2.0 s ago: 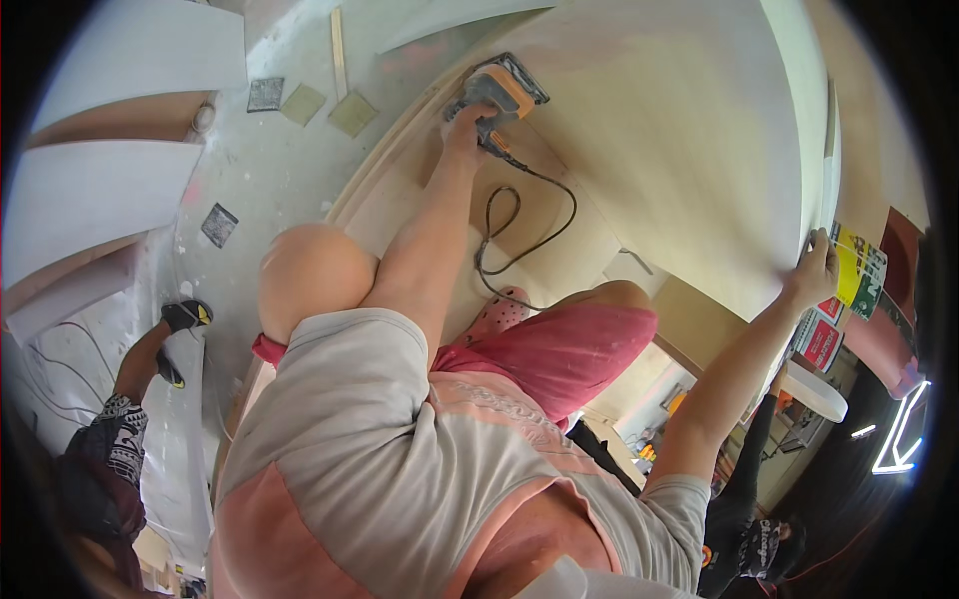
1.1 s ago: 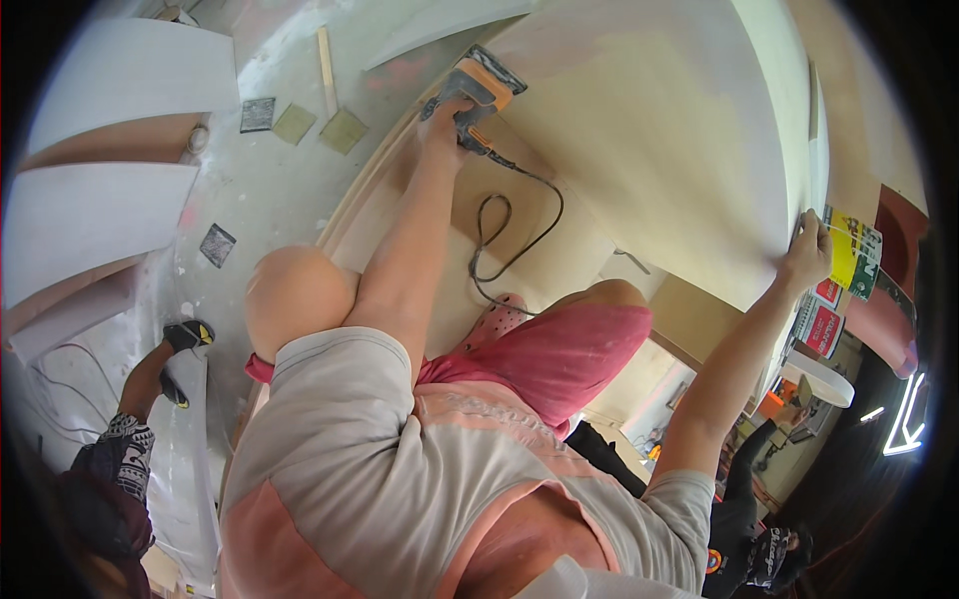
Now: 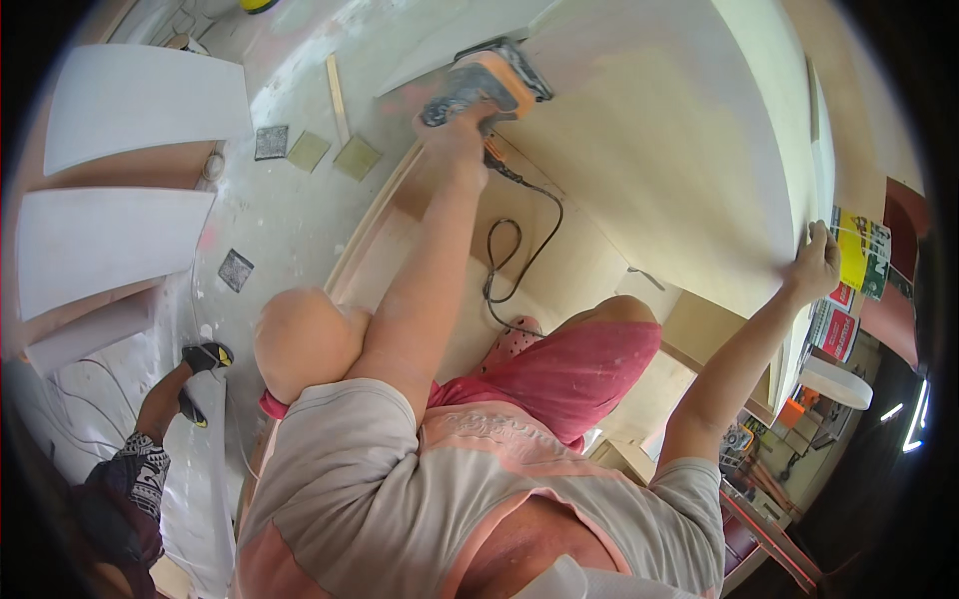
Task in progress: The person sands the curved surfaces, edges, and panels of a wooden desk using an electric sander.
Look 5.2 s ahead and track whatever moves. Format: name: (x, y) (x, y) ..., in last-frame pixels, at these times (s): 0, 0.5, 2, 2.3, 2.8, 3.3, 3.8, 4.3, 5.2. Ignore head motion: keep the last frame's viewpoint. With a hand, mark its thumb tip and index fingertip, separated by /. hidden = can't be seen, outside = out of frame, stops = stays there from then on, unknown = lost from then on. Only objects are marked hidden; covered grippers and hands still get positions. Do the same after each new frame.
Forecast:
orange and grey electric sander: (489, 87) (508, 54) (626, 75) (630, 81) (626, 95) (643, 122) (621, 72) (635, 85) (613, 65)
left hand: (493, 103)/(442, 98) (515, 76)/(442, 67) (642, 122)/(568, 64) (635, 108)/(552, 73) (613, 111)/(570, 99) (643, 151)/(577, 130) (632, 102)/(561, 74) (648, 129)/(568, 86) (638, 104)/(546, 72)
right hand: (822, 225)/(817, 227) (813, 215)/(809, 217) (649, 212)/(689, 190) (578, 164)/(642, 99) (590, 160)/(632, 94) (614, 183)/(647, 114) (584, 140)/(620, 59) (604, 154)/(644, 78) (588, 135)/(644, 59)

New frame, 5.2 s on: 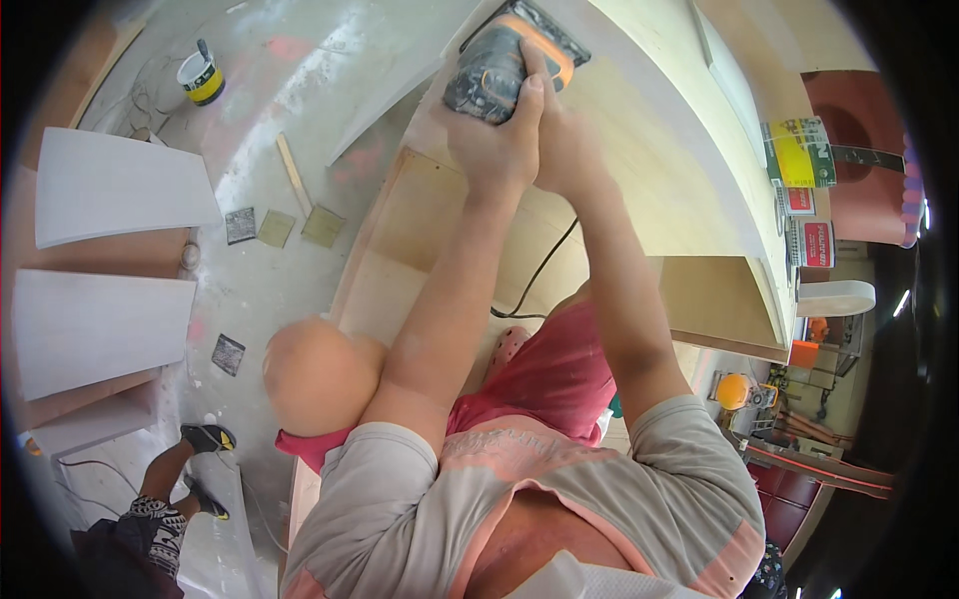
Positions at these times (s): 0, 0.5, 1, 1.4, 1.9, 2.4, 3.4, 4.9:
orange and grey electric sander: (511, 61) (468, 78) (518, 76) (447, 145) (436, 168) (434, 166) (480, 134) (468, 101)
left hand: (537, 83)/(462, 86) (477, 93)/(418, 112) (548, 102)/(476, 88) (454, 159)/(420, 172) (434, 183)/(432, 185) (428, 178)/(431, 183) (495, 162)/(486, 156) (494, 130)/(454, 127)
right hand: (511, 127)/(533, 48) (463, 154)/(485, 73) (496, 159)/(536, 94) (459, 207)/(462, 146) (456, 224)/(446, 169) (452, 221)/(441, 165) (483, 200)/(484, 181) (463, 172)/(473, 156)

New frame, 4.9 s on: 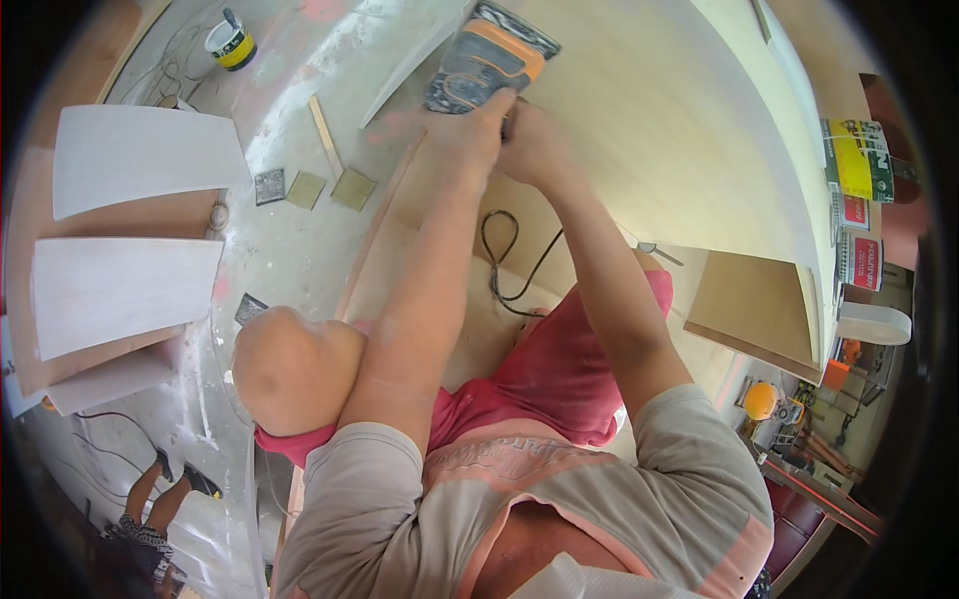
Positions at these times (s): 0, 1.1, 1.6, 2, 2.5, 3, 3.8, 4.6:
orange and grey electric sander: (489, 61) (460, 53) (474, 35) (525, 6) (530, 19) (585, 41) (545, 33) (553, 26)
left hand: (515, 92)/(473, 89) (486, 76)/(433, 89) (504, 62)/(419, 66) (555, 44)/(451, 42) (558, 54)/(456, 45) (581, 98)/(540, 28) (539, 96)/(511, 27) (556, 97)/(526, 24)
right hand: (484, 139)/(497, 122) (469, 137)/(474, 108) (458, 120)/(473, 97) (510, 101)/(527, 61) (512, 110)/(535, 74) (498, 113)/(513, 82) unknown

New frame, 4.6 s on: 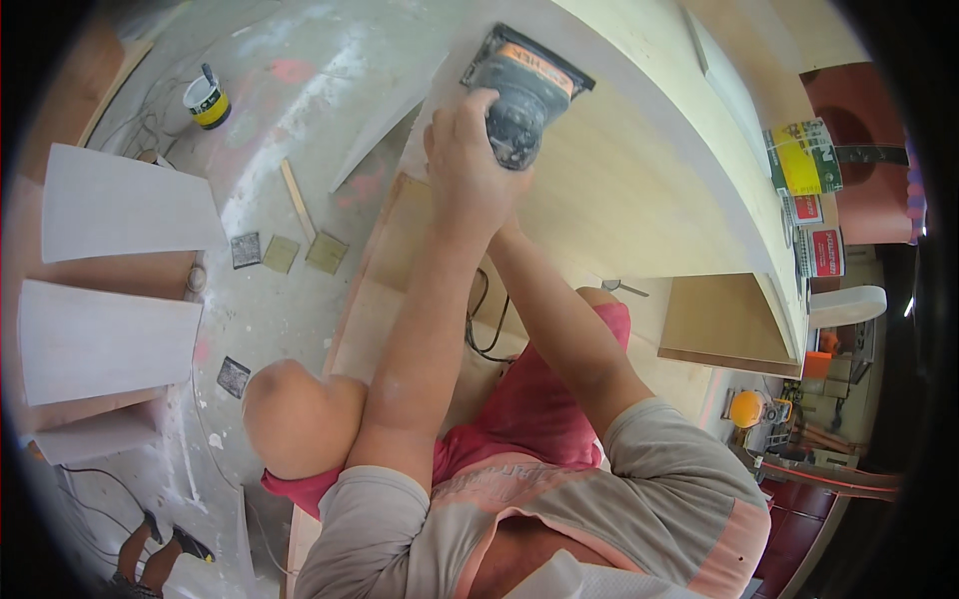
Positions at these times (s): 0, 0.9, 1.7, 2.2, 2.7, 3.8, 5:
orange and grey electric sander: (521, 93) (525, 59) (451, 43) (460, 9) (445, 47) (467, 10) (462, 26)
left hand: (525, 158)/(498, 93) (534, 125)/(495, 53) (414, 27)/(396, 12) outside (408, 36)/(412, 45) (407, 2)/outside outside/(423, 0)

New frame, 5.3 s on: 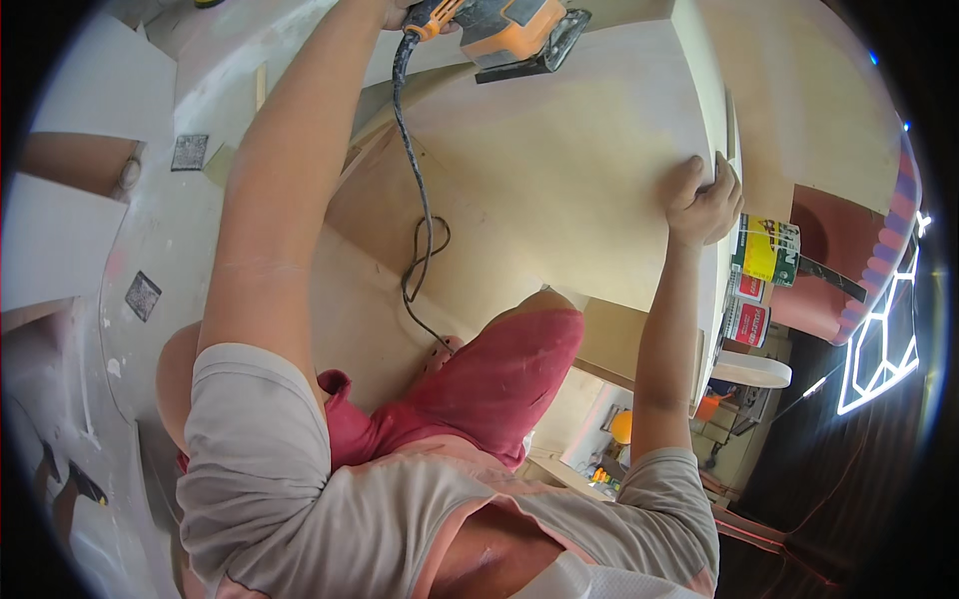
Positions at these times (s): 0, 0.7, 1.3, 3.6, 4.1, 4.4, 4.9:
orange and grey electric sander: (509, 30) (427, 71) (399, 86) (384, 124) (463, 158) (458, 144) (429, 157)
left hand: outside (403, 47)/(396, 57) (381, 63)/(374, 76) (365, 142)/(375, 132) (460, 184)/(429, 168) (466, 174)/(437, 162) (412, 166)/(412, 169)
right hand: (692, 158)/(718, 155) (689, 154)/(716, 154) (693, 157)/(719, 158) (699, 157)/(712, 152) (498, 227)/(521, 195) (444, 213)/(464, 188) (404, 202)/(410, 192)

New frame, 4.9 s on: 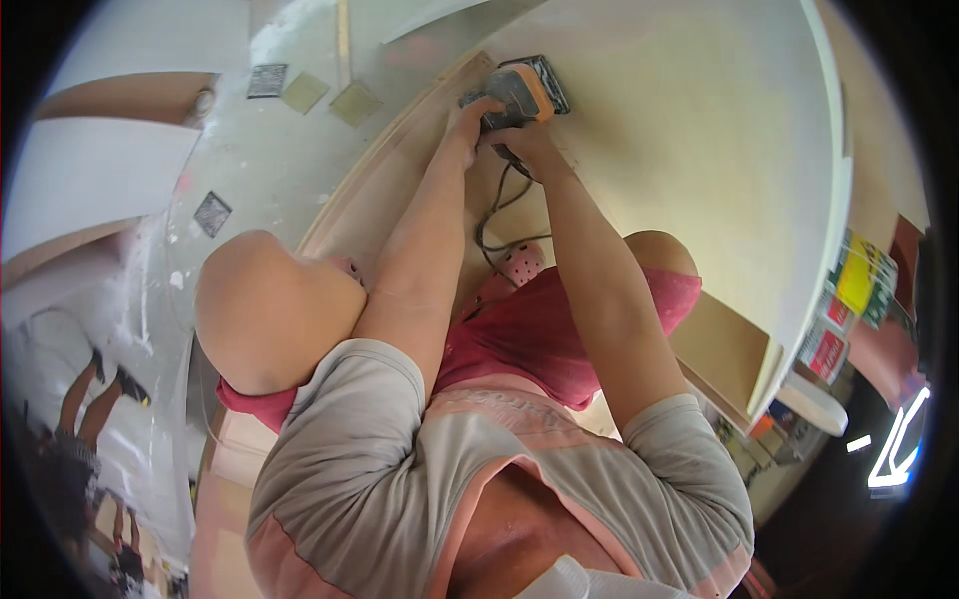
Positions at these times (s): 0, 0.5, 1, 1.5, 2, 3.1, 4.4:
orange and grey electric sander: (517, 93) (481, 92) (529, 100) (516, 98) (524, 103) (515, 91) (516, 91)
left hand: (497, 101)/(498, 105) (496, 111)/(475, 116) (520, 125)/(485, 107) (514, 124)/(479, 108) (521, 130)/(485, 114) (488, 87)/(509, 108) (483, 90)/(504, 112)
right hand: (485, 137)/(494, 128) (455, 127)/(462, 116) (483, 146)/(495, 123) (481, 147)/(494, 134) (492, 149)/(500, 139) (510, 115)/(522, 106) (501, 109)/(490, 104)

